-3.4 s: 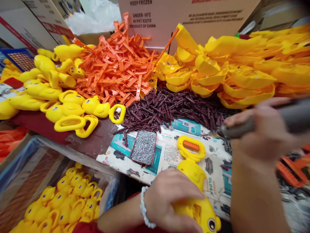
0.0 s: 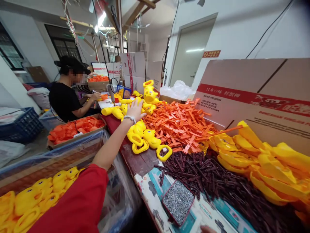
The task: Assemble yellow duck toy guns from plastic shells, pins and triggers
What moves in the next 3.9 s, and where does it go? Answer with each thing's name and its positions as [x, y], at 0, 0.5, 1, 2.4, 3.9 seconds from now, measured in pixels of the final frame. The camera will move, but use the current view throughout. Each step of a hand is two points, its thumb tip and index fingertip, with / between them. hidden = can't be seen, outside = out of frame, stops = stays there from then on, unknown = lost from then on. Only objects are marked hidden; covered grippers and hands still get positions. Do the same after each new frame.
dark maroon plastic pin: hidden hidden hidden outside [215, 232]

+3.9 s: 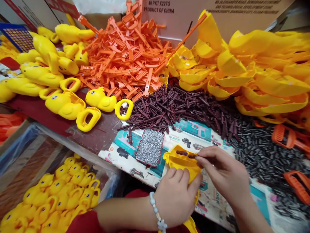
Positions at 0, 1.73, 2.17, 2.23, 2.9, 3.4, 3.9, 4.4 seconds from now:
yellow duck shell half: [184, 173] [191, 183] [184, 187] [185, 188] [191, 191] [191, 193] [192, 191] [193, 193]
orange plastic trigger: hidden hidden [203, 192] [202, 191] [223, 200] [216, 171] [205, 205] [205, 192]
dark maroon plastic pin: [182, 153] [192, 157] hidden hidden hidden hidden hidden hidden
dark maroon plastic pin: [192, 156] [204, 164] [198, 159] [199, 158] [201, 161] [202, 163] stops
left hand: [197, 194]/[200, 173] [204, 206]/[202, 199] [180, 157]/[192, 147] [179, 157]/[191, 148] [183, 163]/[190, 152] [181, 163]/[191, 153] [186, 164]/[196, 155] [185, 163]/[195, 156]

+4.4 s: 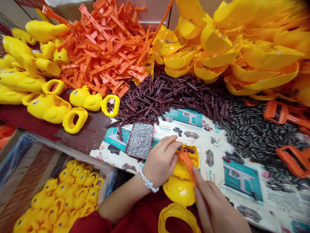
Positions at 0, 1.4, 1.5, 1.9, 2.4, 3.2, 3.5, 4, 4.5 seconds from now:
yellow duck shell half: [182, 181] [191, 188] [192, 188] [187, 196] [186, 204] [195, 198] [192, 200] [193, 198] [201, 190]
orange plastic trigger: [195, 178] [198, 193] [197, 192] [192, 202] [193, 205] [195, 211] [195, 212] [199, 210] [210, 189]
dark maroon plastic pin: [190, 151] [193, 151] [193, 151] [196, 161] [195, 173] [195, 158] [195, 159] [192, 158] [191, 158]
small dark metal spring: hidden hidden hidden hidden hidden [218, 171] [193, 182] [188, 176] [189, 171]
left hand: [174, 152]/[183, 144] [191, 159]/[186, 149] [191, 159]/[187, 150] [195, 168]/[188, 159] [192, 176]/[185, 167] [191, 162]/[182, 158] [191, 163]/[183, 158] [187, 164]/[182, 156] [180, 168]/[181, 155]
right hand: [199, 191]/[192, 168] [200, 196]/[203, 208] [202, 196]/[204, 208] [197, 207]/[195, 217] unknown

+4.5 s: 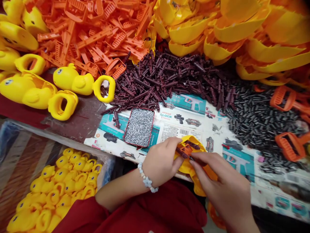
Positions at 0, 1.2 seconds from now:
yellow duck shell half: [201, 176] [197, 164]
orange plastic trigger: [211, 175] [234, 199]
right hand: [196, 159]/[192, 157] [190, 152]/[187, 150]

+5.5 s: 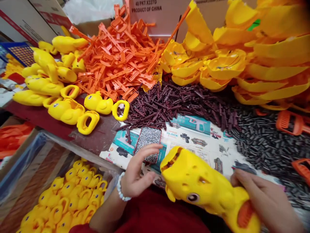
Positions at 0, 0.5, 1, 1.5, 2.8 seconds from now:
left hand: [161, 175]/[164, 151] [165, 189]/[180, 165] [167, 197]/[181, 164] [174, 199]/[180, 163] [177, 208]/[177, 159]

